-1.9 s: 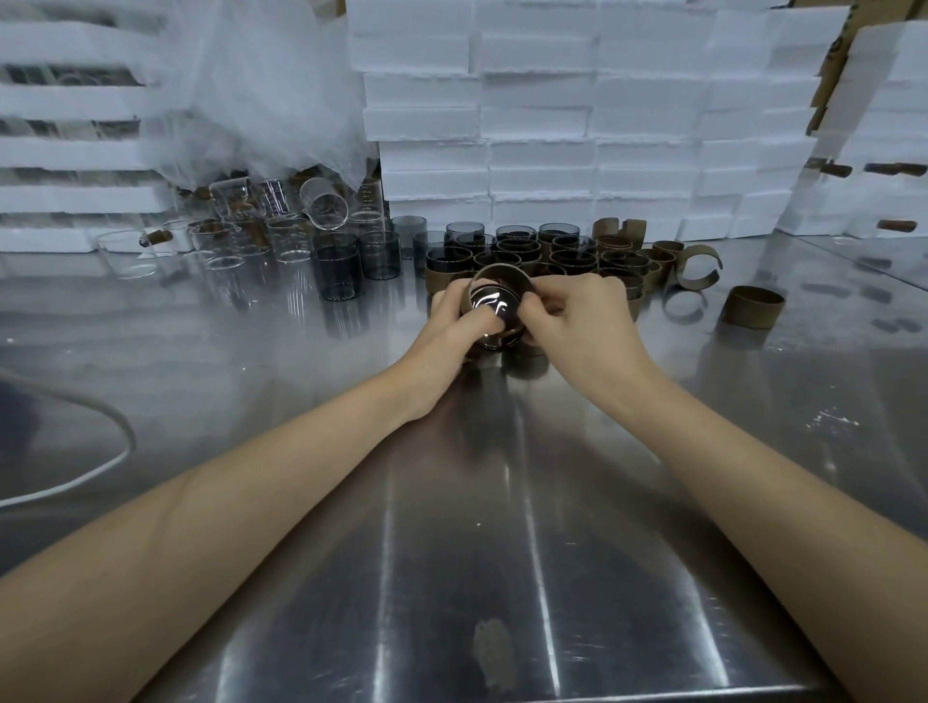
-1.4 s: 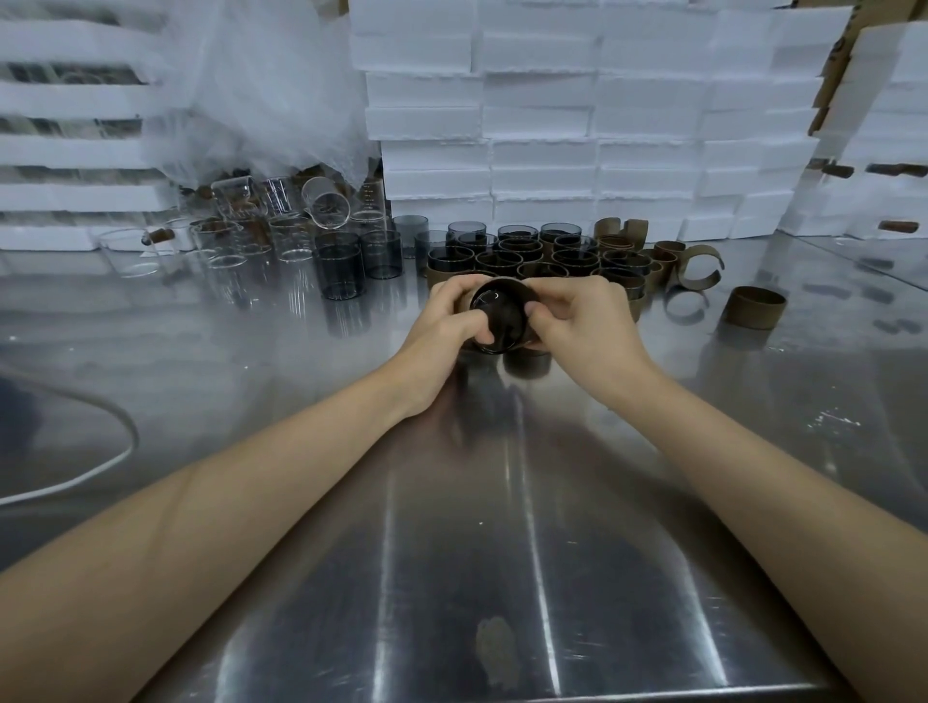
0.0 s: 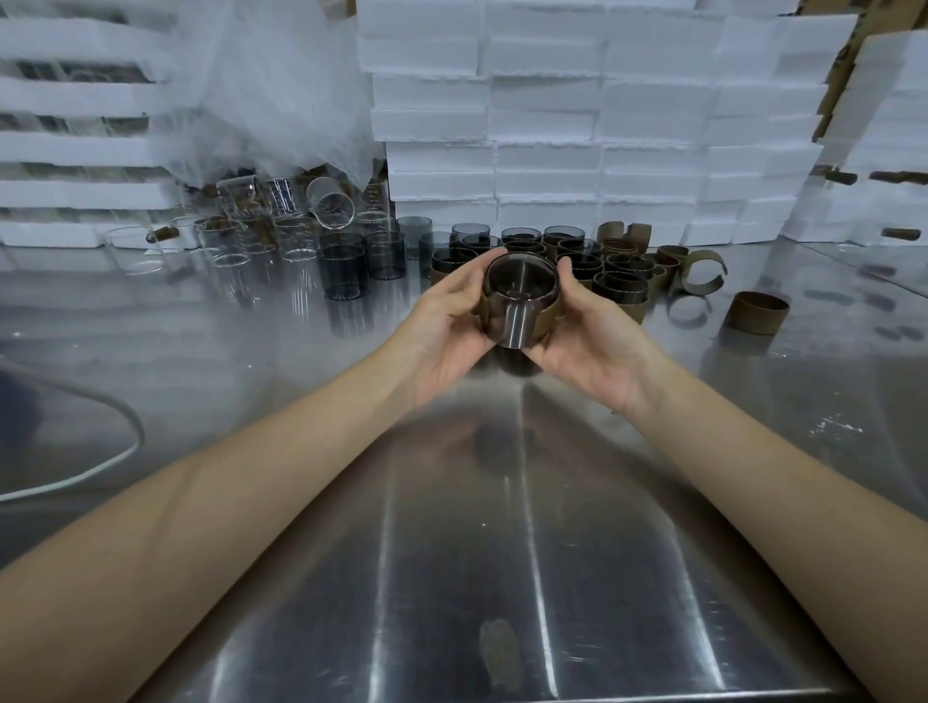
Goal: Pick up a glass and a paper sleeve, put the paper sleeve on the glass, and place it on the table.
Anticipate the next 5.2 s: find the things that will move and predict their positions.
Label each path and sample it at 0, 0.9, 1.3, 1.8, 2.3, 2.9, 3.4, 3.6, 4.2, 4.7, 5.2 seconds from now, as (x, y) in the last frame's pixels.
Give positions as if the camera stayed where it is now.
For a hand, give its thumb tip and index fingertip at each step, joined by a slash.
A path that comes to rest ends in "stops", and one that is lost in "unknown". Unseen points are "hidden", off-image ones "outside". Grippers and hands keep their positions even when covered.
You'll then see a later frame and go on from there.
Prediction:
smoky gray glass: (519, 299) (506, 299) (511, 308) (406, 273) (432, 308) (428, 299) stops
brown paper sleeve: (519, 307) (506, 301) (510, 311) (409, 280) (437, 316) (416, 314) stops
smoky gray glass: (344, 267) (344, 267) (344, 267) (344, 267) (344, 267) (344, 260) (325, 261) (478, 271) (511, 309) (514, 312) (499, 319)
left hand: (486, 287)/(506, 261) (509, 345)/(476, 286) (515, 351)/(480, 291) (452, 272)/(402, 234) (440, 304)/(414, 261) (367, 285)/(345, 257) (356, 266)/(316, 256) (505, 318)/(451, 222) (519, 353)/(510, 280) (494, 339)/(499, 281) (471, 293)/(485, 295)
right hand: (552, 258)/(507, 272) (523, 352)/(542, 294) (524, 346)/(549, 295) (520, 351)/(509, 315) (525, 359)/(510, 348) (525, 353)/(508, 350) (536, 345)/(516, 336) (502, 342)/(512, 263) (494, 356)/(510, 278) (496, 366)/(515, 286) (494, 368)/(495, 289)

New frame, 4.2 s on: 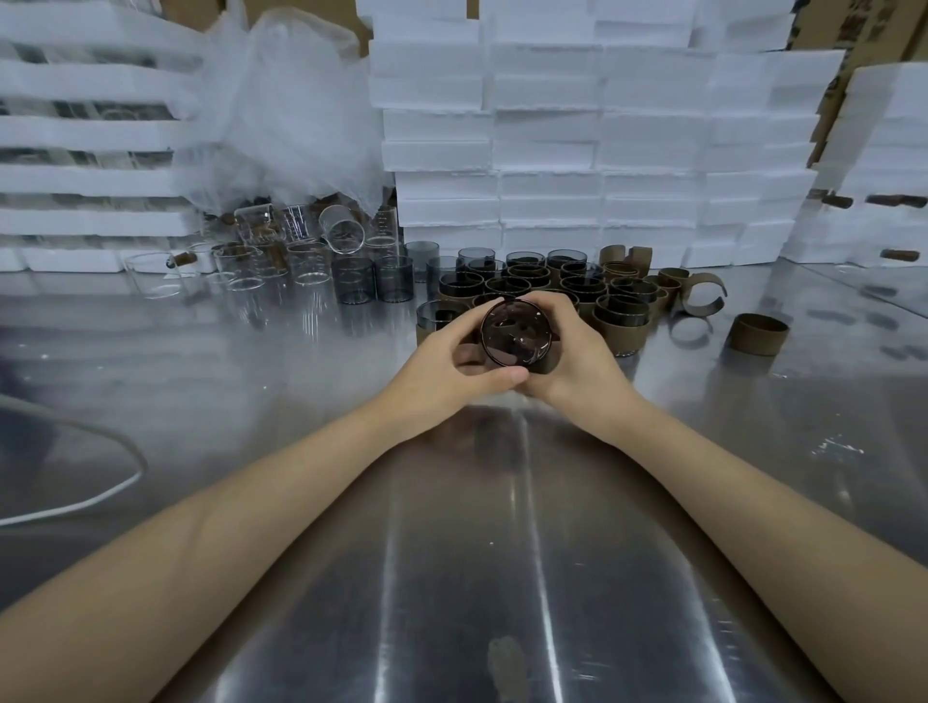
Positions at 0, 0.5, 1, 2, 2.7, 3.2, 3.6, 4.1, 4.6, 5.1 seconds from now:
smoky gray glass: (516, 335) (519, 337) (505, 344) (492, 366) (513, 345) (503, 346) (506, 352) (500, 355) (494, 358) (492, 366)
left hand: (524, 375)/(515, 305) (499, 361)/(505, 305) (478, 318)/(491, 319) (518, 367)/(491, 330) (506, 370)/(508, 322) (538, 378)/(504, 279) (534, 383)/(525, 309) (501, 329)/(519, 310) (535, 384)/(524, 325) (490, 317)/(516, 327)
right hand: (500, 378)/(515, 304) (502, 387)/(519, 310) (499, 389)/(501, 314) (501, 384)/(472, 321) (505, 394)/(500, 323) (510, 352)/(491, 334) (525, 314)/(479, 356) (518, 318)/(482, 365) (519, 333)/(480, 366) (515, 339)/(486, 371)

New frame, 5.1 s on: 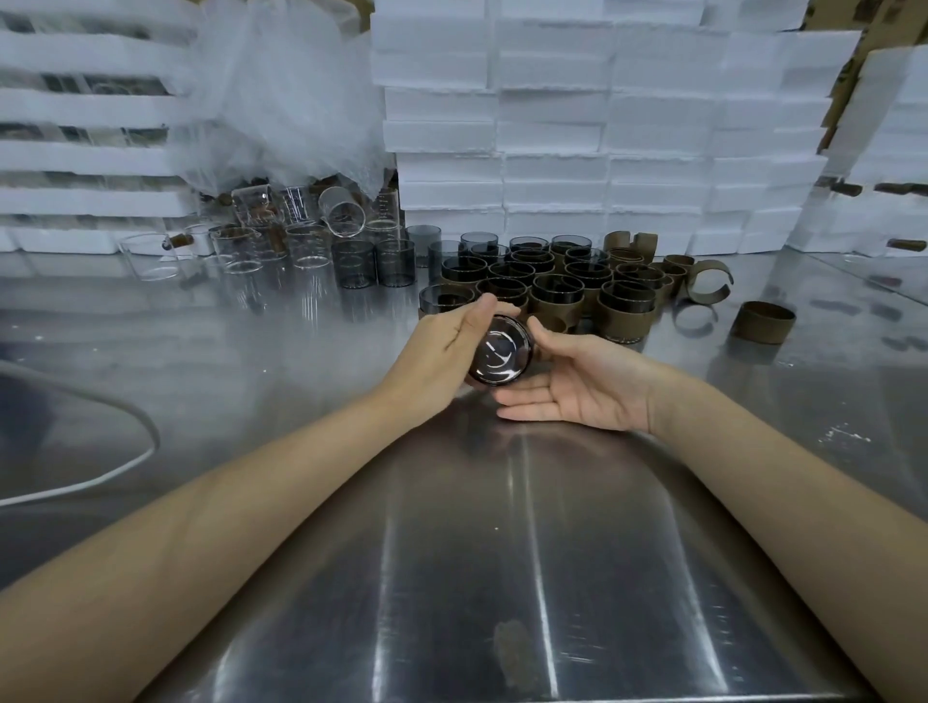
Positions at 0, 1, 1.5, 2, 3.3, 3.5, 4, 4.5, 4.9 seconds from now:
smoky gray glass: (499, 349) (505, 329) (506, 331) (506, 333) (491, 302) (498, 322) (523, 308) (502, 317) (505, 329)
left hand: (495, 301)/(522, 311) (486, 298)/(511, 287) (542, 355)/(556, 310) (545, 347)/(490, 277) (492, 293)/(492, 297) (523, 299)/(492, 300) (513, 279)/(523, 300) (501, 284)/(499, 278) (524, 313)/(513, 268)
right hand: (521, 323)/(490, 356) (506, 353)/(509, 339) (516, 359)/(513, 321) (508, 393)/(519, 349) (514, 372)/(519, 286) (521, 359)/(517, 254) (509, 367)/(497, 342) (543, 351)/(539, 333) (562, 336)/(549, 354)

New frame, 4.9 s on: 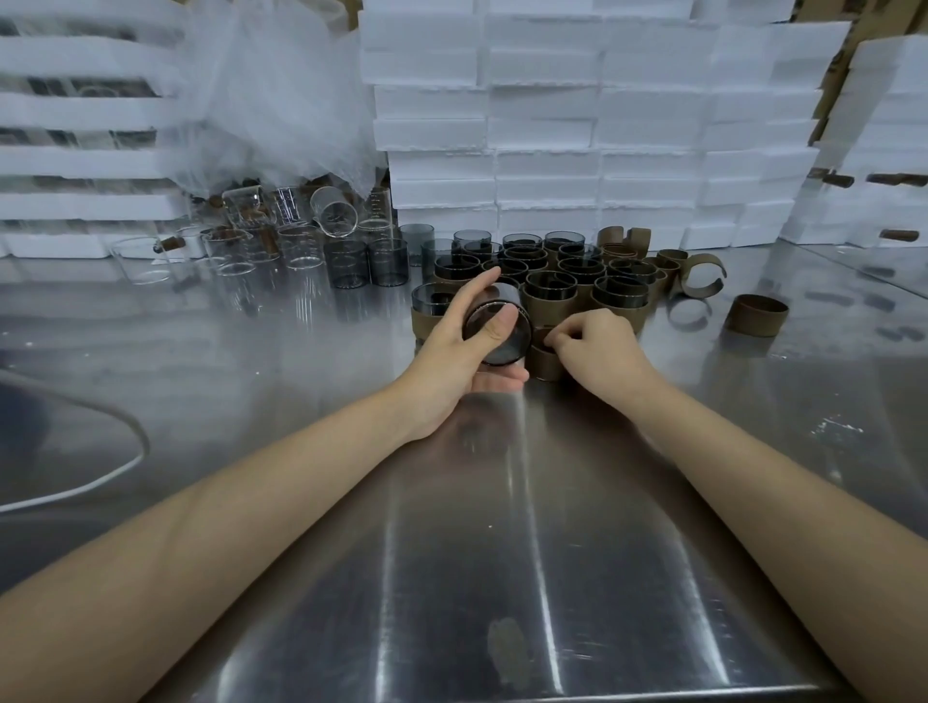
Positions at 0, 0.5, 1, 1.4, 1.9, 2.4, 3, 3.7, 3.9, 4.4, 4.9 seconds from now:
smoky gray glass: (497, 326) (503, 334) (511, 335) (512, 322) (511, 328) (516, 331) (508, 318) (524, 320) (525, 316) (525, 302) (518, 309)
brown paper sleeve: (548, 355) (558, 292) (533, 310) (515, 301) (514, 317) (519, 327) (513, 312) (528, 299) (528, 296) (525, 309) (518, 308)
left hand: (515, 310)/(504, 265) (504, 314)/(514, 292) (500, 298)/(524, 297) (509, 313)/(517, 289) (500, 334)/(528, 300) (497, 343)/(525, 293) (495, 332)/(512, 289) (504, 298)/(522, 311) (502, 290)/(534, 311) (493, 278)/(526, 300) (525, 360)/(502, 271)
right hand: (555, 332)/(543, 351) (584, 293)/(580, 266) (541, 292)/(520, 270) (517, 302)/(519, 258) (530, 310)/(497, 295) (538, 310)/(506, 292) (533, 289)/(520, 297) (559, 267)/(510, 296) (558, 260)/(505, 291) (562, 255)/(507, 278) (544, 289)/(514, 280)

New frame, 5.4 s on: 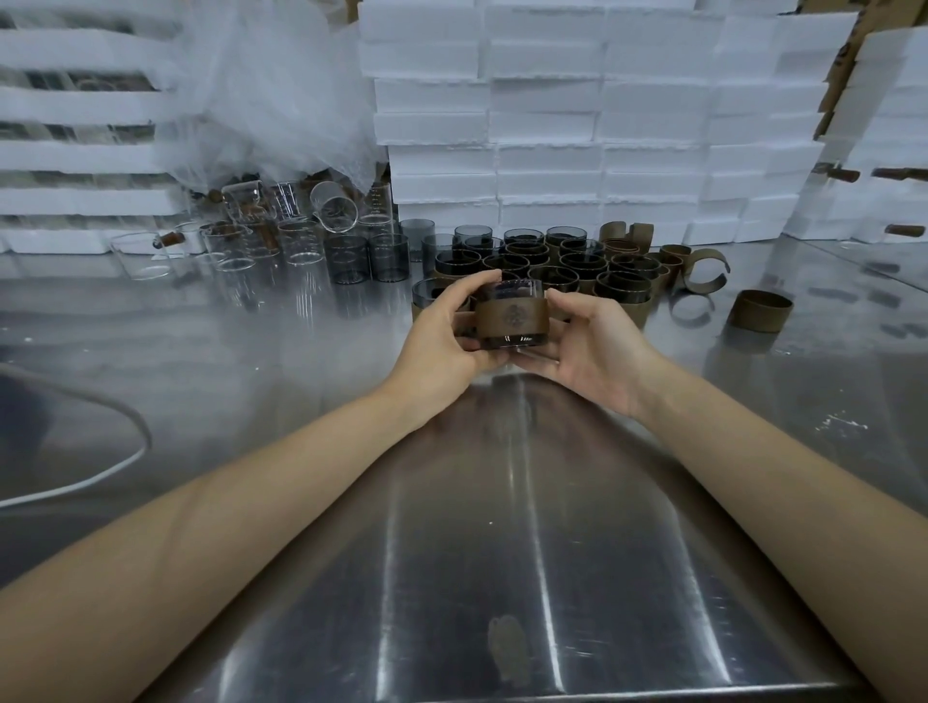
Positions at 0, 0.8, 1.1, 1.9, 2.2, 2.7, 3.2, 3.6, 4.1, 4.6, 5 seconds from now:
smoky gray glass: (429, 300) (441, 311) (455, 318) (489, 328) (489, 328) (492, 325) (487, 318) (468, 304) (455, 289) stops
brown paper sleeve: (419, 312) (443, 321) (455, 330) (482, 344) (477, 345) (477, 343) (479, 330) (470, 312) (446, 304) stops
smoky gray glass: (512, 313) (550, 322) (545, 314) (548, 288) stops
brown paper sleeve: (512, 317) (545, 335) (541, 328) (545, 313) (545, 313) (545, 313) (545, 313) (545, 313) hidden hidden hidden
smoky gray glass: hidden (437, 251) (437, 251) (437, 251) (437, 251) (434, 249) (415, 274) (459, 250) (541, 289) (537, 308) (530, 308)
left hand: (513, 359)/(507, 273) (394, 297)/(404, 274) (401, 318)/(427, 322) (423, 277)/(425, 233) (417, 279)/(420, 251) (421, 269)/(419, 249) (409, 281)/(406, 276) (444, 275)/(444, 274) (543, 325)/(498, 253) (529, 328)/(521, 275) (502, 297)/(527, 283)
right hand: (543, 292)/(512, 300) (535, 317)/(567, 289) (550, 315)/(577, 284) (490, 350)/(472, 322) (492, 353)/(470, 351) (492, 354)/(469, 355) (501, 354)/(471, 337) (493, 362)/(488, 300) (515, 335)/(545, 265) (512, 365)/(510, 276) (516, 359)/(509, 280)

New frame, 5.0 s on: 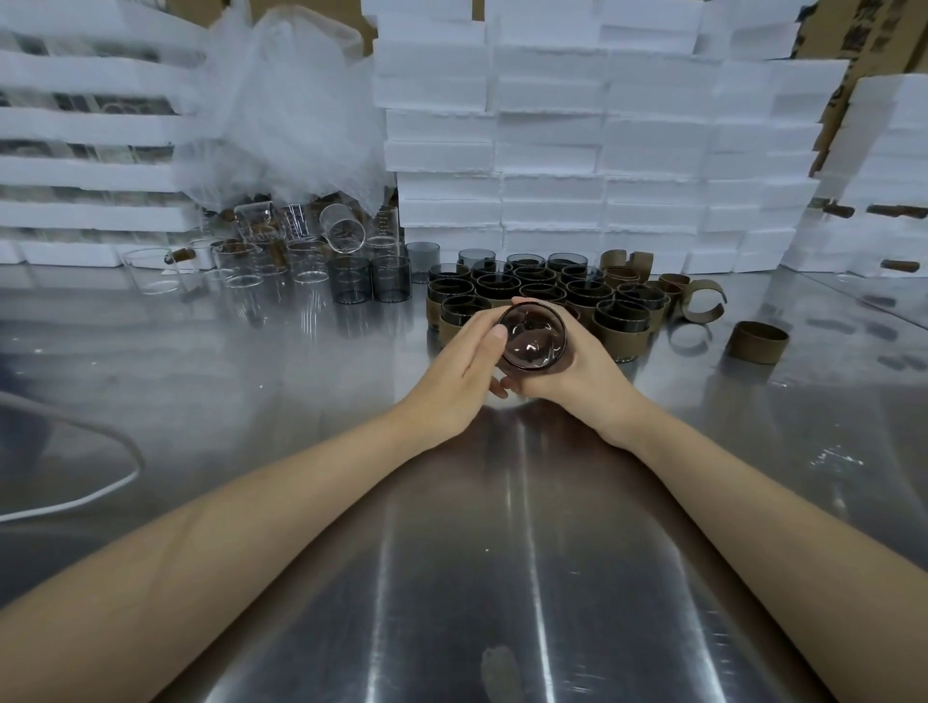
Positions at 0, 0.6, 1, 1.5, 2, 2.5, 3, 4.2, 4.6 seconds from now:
smoky gray glass: (531, 336) (513, 369) (518, 356) (539, 335) (527, 330) (515, 344) (506, 343) (488, 356) (502, 356)
left hand: (503, 324)/(528, 311) (540, 344)/(510, 330) (554, 383)/(517, 315) (538, 353)/(533, 308) (487, 304)/(516, 298) (548, 378)/(516, 275) (502, 318)/(520, 312) (492, 301)/(516, 324) (493, 311)/(521, 318)
right hand: (515, 384)/(511, 308) (518, 380)/(489, 321) (512, 388)/(498, 326) (526, 390)/(510, 323) (496, 377)/(507, 319) (540, 295)/(474, 350) (528, 306)/(479, 374) (516, 324)/(478, 336) (485, 377)/(502, 351)

